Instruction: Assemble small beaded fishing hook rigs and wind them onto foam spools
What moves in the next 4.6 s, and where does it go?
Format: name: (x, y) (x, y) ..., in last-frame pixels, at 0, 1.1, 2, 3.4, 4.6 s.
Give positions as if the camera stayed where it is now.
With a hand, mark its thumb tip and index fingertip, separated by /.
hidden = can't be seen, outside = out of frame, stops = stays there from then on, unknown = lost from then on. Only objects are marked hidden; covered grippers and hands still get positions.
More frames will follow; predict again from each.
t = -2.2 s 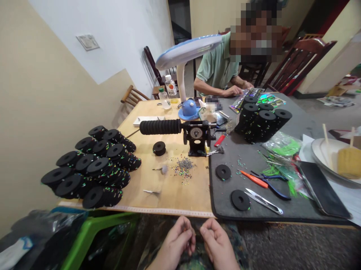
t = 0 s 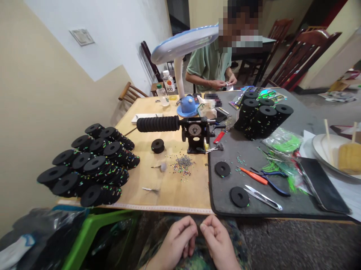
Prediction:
left hand: (197, 226)/(196, 235) (196, 237)/(194, 235) (200, 244)/(195, 243) (201, 234)/(197, 240) (179, 221)/(178, 224)

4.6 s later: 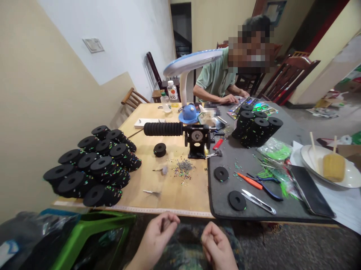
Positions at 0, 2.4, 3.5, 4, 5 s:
wire-loop bead threader bunch with white stem: (152, 194) (168, 223) (182, 247) (183, 245) (182, 250)
thin clear fishing line: (191, 229) (182, 217) hidden hidden hidden
left hand: (181, 222)/(179, 226) (173, 216)/(165, 218) (193, 233)/(185, 234) (191, 230)/(185, 234) (189, 234)/(184, 238)
right hand: (201, 231)/(205, 241) (191, 221)/(194, 229) (187, 228)/(193, 235) (189, 231)/(195, 241) (185, 238)/(193, 244)

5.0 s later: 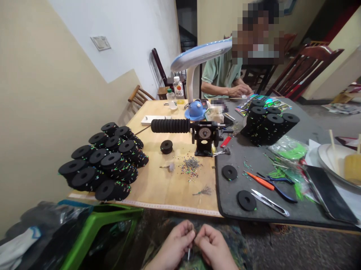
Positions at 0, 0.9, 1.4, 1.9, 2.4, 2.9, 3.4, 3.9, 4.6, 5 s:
left hand: (197, 232)/(191, 235) (198, 232)/(192, 236) (197, 234)/(192, 239) (196, 238)/(193, 240) (202, 236)/(195, 238) (202, 235)/(195, 238) (201, 238)/(194, 239) (202, 238)/(196, 238) (206, 235)/(197, 237) (206, 232)/(198, 236)
right hand: (193, 236)/(201, 242) (195, 233)/(202, 240) (198, 234)/(201, 239) (196, 232)/(201, 237) (200, 225)/(204, 232) (204, 222)/(204, 230) (197, 231)/(202, 236) (203, 236)/(205, 236) (203, 229)/(207, 234) (203, 227)/(206, 233)

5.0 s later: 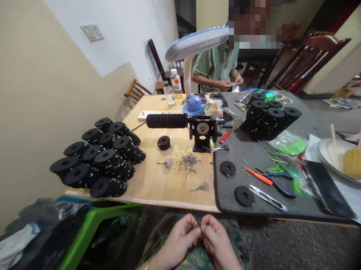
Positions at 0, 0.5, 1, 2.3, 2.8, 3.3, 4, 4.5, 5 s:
left hand: (204, 228)/(195, 231) (203, 227)/(194, 231) (205, 231)/(196, 233) (199, 227)/(198, 231) (193, 216)/(195, 222) (181, 214)/(184, 217) (197, 222)/(194, 230) (191, 226)/(194, 215) (197, 222)/(190, 224)
right hand: (201, 222)/(204, 227) (199, 221)/(202, 228) (201, 219)/(205, 227) (203, 220)/(201, 226) (197, 230)/(202, 236) (201, 225)/(205, 234) (197, 231)/(197, 219) (199, 223)/(203, 233) (204, 220)/(205, 229)

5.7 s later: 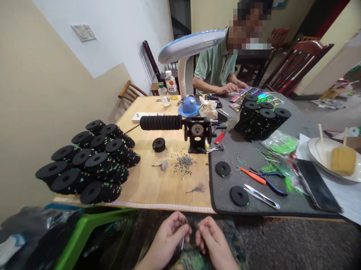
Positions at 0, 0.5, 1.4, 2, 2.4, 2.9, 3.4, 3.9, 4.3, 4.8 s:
left hand: (192, 224)/(186, 227) (194, 226)/(186, 229) (196, 230)/(190, 235) (193, 226)/(190, 233) (193, 227)/(190, 236) (195, 223)/(190, 232) (197, 227)/(191, 231) (194, 224)/(189, 230) stops
right hand: (200, 222)/(199, 232) (201, 222)/(203, 231) (193, 225)/(197, 233) (194, 229)/(198, 237) (195, 228)/(196, 235) (193, 226)/(195, 233) stops

